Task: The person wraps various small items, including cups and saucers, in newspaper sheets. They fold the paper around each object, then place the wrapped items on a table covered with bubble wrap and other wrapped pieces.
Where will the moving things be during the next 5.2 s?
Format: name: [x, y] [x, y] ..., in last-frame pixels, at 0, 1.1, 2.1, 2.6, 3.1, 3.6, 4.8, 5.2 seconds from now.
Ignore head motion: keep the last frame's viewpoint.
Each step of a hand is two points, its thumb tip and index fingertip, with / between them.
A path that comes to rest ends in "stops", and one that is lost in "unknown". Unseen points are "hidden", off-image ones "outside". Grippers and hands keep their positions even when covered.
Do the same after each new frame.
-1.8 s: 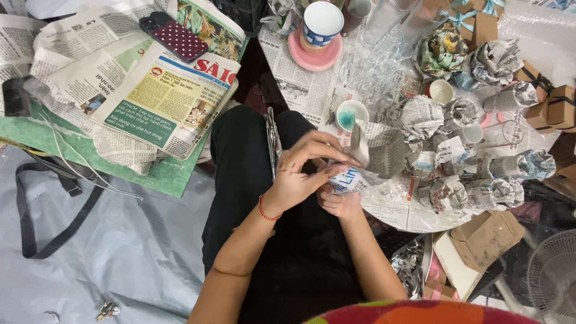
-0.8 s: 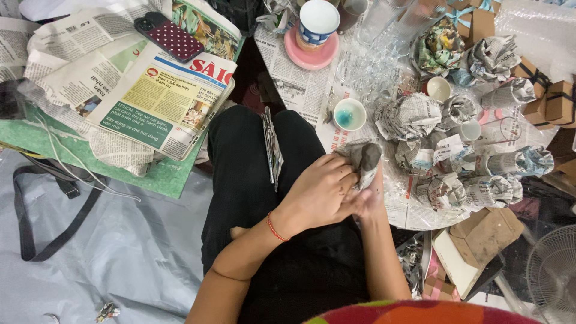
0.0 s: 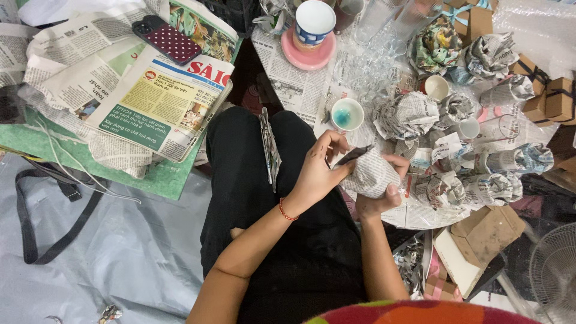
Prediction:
small newspaper-wrapped cup with blue lettering: [369, 174] [373, 158] [327, 143] [330, 147] [330, 147] [339, 154] [369, 167] [392, 188]
left hand: [355, 161]/[347, 148] [369, 168]/[365, 126] [326, 135]/[341, 133] [318, 130]/[340, 128] [316, 130]/[343, 133] [329, 144]/[352, 138] [359, 191]/[364, 155] [367, 210]/[391, 172]
right hand: [394, 184]/[385, 158] [356, 162]/[399, 154] [326, 168]/[345, 152] [328, 169]/[351, 152] [324, 173]/[337, 161] [342, 170]/[362, 167] [366, 195]/[378, 191] [370, 216]/[399, 180]

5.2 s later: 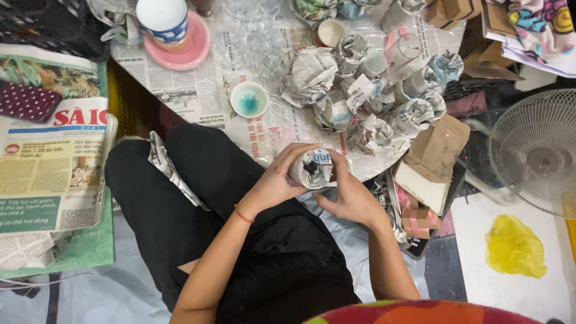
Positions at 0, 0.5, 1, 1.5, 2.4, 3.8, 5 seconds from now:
small newspaper-wrapped cup with blue lettering: [314, 168] [396, 108] [382, 98] [385, 111] [418, 156] [392, 159] [392, 159]
left hand: [311, 191]/[316, 146] [326, 167]/[301, 111] [311, 155]/[298, 114] [329, 140]/[324, 115] [330, 127]/[340, 99] [174, 161]/[132, 154] [165, 180]/[165, 175]
right hand: [316, 195]/[329, 148] [379, 116]/[416, 92] [365, 112]/[397, 81] [366, 120]/[402, 96] [401, 159]/[440, 145] [210, 184]/[212, 170] [229, 139]/[217, 139]

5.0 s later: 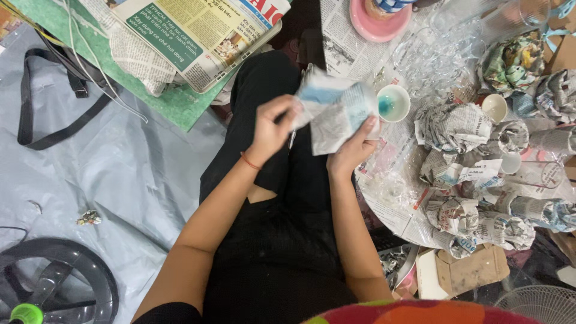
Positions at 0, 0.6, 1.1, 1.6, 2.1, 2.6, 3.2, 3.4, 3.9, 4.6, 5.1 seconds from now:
newspaper sheet with blue panel: [333, 110] [325, 104] [325, 105] [316, 127] [311, 139] [324, 133] [329, 131] [337, 136] [346, 136] [305, 168] [330, 142]
left hand: [299, 108]/[300, 104] [287, 88]/[283, 69] [283, 87]/[277, 86] [270, 86]/[267, 85] [275, 90]/[271, 86] [291, 91]/[288, 88] [299, 97]/[296, 89] [307, 105]/[311, 98] [316, 165]/[319, 147] [267, 225]/[269, 224] [289, 179]/[300, 129]
right hand: [372, 122]/[360, 113] [378, 115]/[370, 119] [381, 113]/[374, 96] [363, 154]/[361, 149] [351, 176]/[346, 180] [367, 148]/[350, 133] [379, 152]/[361, 144] [390, 144]/[380, 134] [403, 151]/[402, 135] [348, 154]/[339, 150] [380, 158]/[373, 145]

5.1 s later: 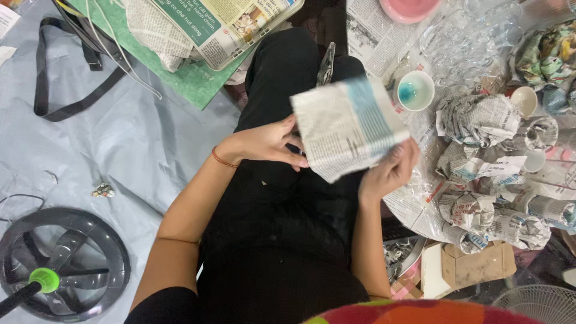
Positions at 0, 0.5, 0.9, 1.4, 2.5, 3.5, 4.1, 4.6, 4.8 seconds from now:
newspaper sheet with blue panel: [347, 126] [344, 114] [379, 109] [343, 102] [348, 106] [337, 121] [359, 122] [362, 117] [367, 118]
white cup with turquoise inside: [415, 91] [415, 91] [415, 91] [415, 91] [351, 140] [353, 129] [356, 134] [358, 132] [363, 126]
left hand: [302, 162]/[316, 111] [322, 117]/[317, 90] [365, 121]/[360, 83] [328, 102]/[334, 101] [328, 110]/[334, 103] [295, 135]/[303, 137] [334, 147]/[343, 121] [328, 151]/[330, 106] [334, 164]/[357, 133]
right hand: [399, 145]/[392, 132] [394, 141]/[398, 127] [377, 157]/[371, 143] [365, 153]/[350, 134] [340, 159]/[354, 159] [331, 148]/[346, 148] [335, 150]/[351, 151] [341, 153]/[354, 152] [341, 155]/[358, 146]

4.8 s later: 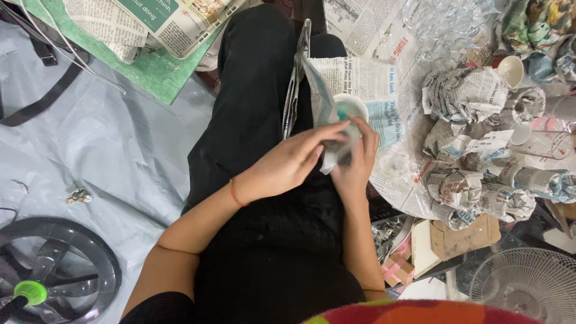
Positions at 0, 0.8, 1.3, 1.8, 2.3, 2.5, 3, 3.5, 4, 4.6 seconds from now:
newspaper sheet with blue panel: [351, 106] [363, 108] [361, 103] [347, 103] [342, 105] [342, 105] [344, 108] [354, 106] [343, 104] [350, 110]
left hand: [319, 158]/[341, 124] [337, 150]/[330, 135] [337, 147]/[334, 135] [323, 165]/[338, 141] [326, 155]/[331, 138] [326, 151]/[326, 139] [331, 145]/[308, 118] [331, 147]/[338, 113] [331, 143]/[334, 106] [339, 125]/[325, 81]
right hand: [326, 146]/[344, 136] [379, 149]/[396, 142] [362, 145]/[367, 142] [346, 140]/[348, 118] [336, 163]/[342, 143] [330, 155]/[340, 145] [340, 147]/[342, 146] [381, 110]/[370, 100] [338, 142]/[347, 114] [340, 128]/[365, 116]

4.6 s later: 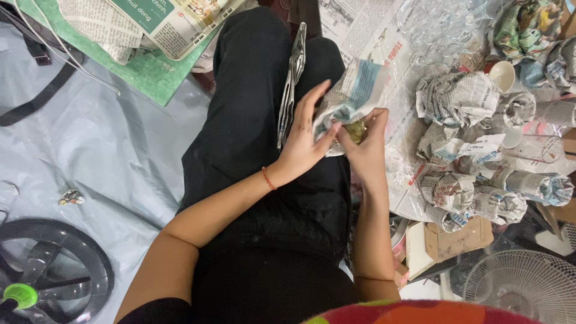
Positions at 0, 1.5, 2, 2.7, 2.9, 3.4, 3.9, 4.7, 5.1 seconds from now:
newspaper sheet with blue panel: [349, 110] [342, 127] [349, 137] [377, 150] [388, 150] [404, 146] [389, 135] [397, 147] [405, 137]
newspaper-wrapped cup: [477, 162] [477, 162] [477, 162] [477, 162] [477, 162] [470, 157] [475, 155] [468, 164] [446, 155]
left hand: [339, 125]/[325, 81] [327, 130]/[342, 91] [334, 132]/[358, 105] [369, 152]/[378, 127] [379, 143]/[390, 127] [407, 144]/[404, 132] [386, 138]/[386, 116] [397, 149]/[407, 145] [402, 140]/[421, 131]
right hand: [339, 128]/[364, 116] [346, 121]/[349, 108] [357, 140]/[361, 115] [386, 162]/[405, 127] [424, 168]/[445, 135] [451, 163]/[495, 151] [461, 159]/[500, 153] [449, 181]/[501, 150] [418, 166]/[479, 140]

